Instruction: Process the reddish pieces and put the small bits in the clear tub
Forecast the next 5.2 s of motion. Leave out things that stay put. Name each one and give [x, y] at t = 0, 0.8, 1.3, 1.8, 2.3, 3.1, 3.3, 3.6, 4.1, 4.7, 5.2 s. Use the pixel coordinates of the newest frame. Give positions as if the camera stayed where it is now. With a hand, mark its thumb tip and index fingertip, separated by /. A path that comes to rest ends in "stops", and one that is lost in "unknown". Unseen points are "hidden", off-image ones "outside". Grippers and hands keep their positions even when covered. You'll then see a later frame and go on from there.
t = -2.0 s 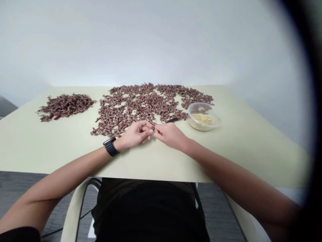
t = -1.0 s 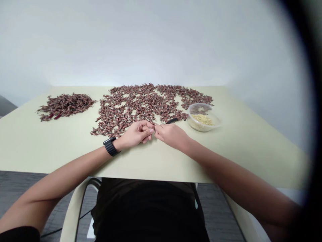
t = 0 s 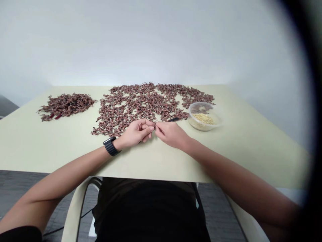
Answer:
left hand: [156, 128]/[154, 128] [156, 129]/[155, 129] [151, 125]/[150, 126] [152, 125]/[151, 128] [151, 129]/[151, 131] [152, 129]/[150, 130] [152, 128]/[150, 129] [153, 122]/[152, 123] [151, 122]/[151, 120] [149, 124]/[147, 128] [151, 125]/[148, 129]
right hand: [157, 128]/[160, 134] [156, 128]/[162, 135] [152, 128]/[153, 125] [154, 127]/[153, 125] [154, 129]/[152, 128] [153, 130]/[153, 128] [153, 130]/[153, 127] [150, 129]/[152, 126] [150, 129]/[149, 125] stops

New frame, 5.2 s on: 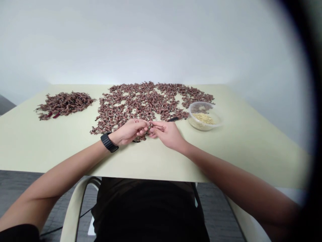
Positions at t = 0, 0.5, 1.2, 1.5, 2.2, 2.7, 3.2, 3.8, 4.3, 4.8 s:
right hand: [150, 130]/[147, 124] [147, 130]/[146, 128] [150, 129]/[148, 123] [149, 130]/[148, 127] [150, 128]/[151, 124] [149, 130]/[149, 127] [146, 131]/[149, 131] [149, 131]/[150, 133] [148, 131]/[150, 133] [150, 130]/[153, 135]

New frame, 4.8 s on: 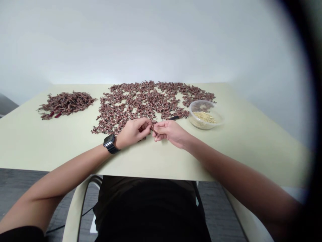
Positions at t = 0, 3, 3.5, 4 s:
left hand: [150, 128]/[151, 128] [107, 101]/[107, 101] [105, 101]/[104, 100] [104, 100]/[103, 100]

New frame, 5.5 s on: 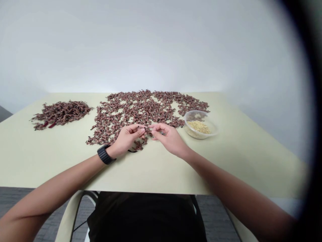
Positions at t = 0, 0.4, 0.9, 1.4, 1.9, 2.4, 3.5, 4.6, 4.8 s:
dried reddish pod: [146, 128] [148, 132] [150, 132] [150, 132] [149, 132] [150, 135] stops
left hand: [146, 130]/[147, 129] [148, 133]/[146, 133] [151, 138]/[148, 140] [149, 135]/[147, 136] [148, 135]/[148, 136] [149, 140]/[149, 139] [150, 136]/[147, 138] [151, 139]/[150, 139] [150, 140]/[149, 141]

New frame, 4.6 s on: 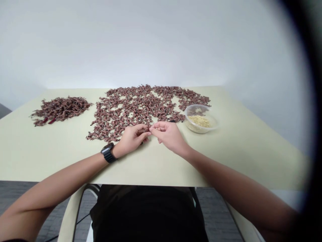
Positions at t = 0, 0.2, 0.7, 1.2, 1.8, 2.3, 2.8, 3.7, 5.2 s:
left hand: [152, 134]/[150, 134] [151, 134]/[149, 136] [150, 135]/[147, 136] [149, 135]/[146, 137] [153, 135]/[150, 136] [152, 133]/[149, 136] [153, 137]/[149, 138] [150, 137]/[144, 138] [144, 136]/[143, 138]

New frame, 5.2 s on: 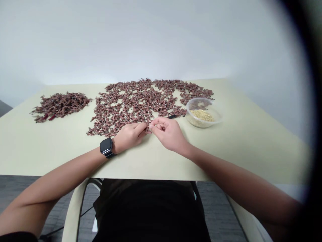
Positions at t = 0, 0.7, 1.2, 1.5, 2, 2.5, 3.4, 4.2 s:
left hand: [145, 132]/[143, 134] [151, 132]/[145, 134] [145, 130]/[143, 134] [149, 131]/[144, 134] [151, 133]/[147, 134] [151, 133]/[145, 134] [152, 133]/[147, 135] [147, 132]/[143, 134]

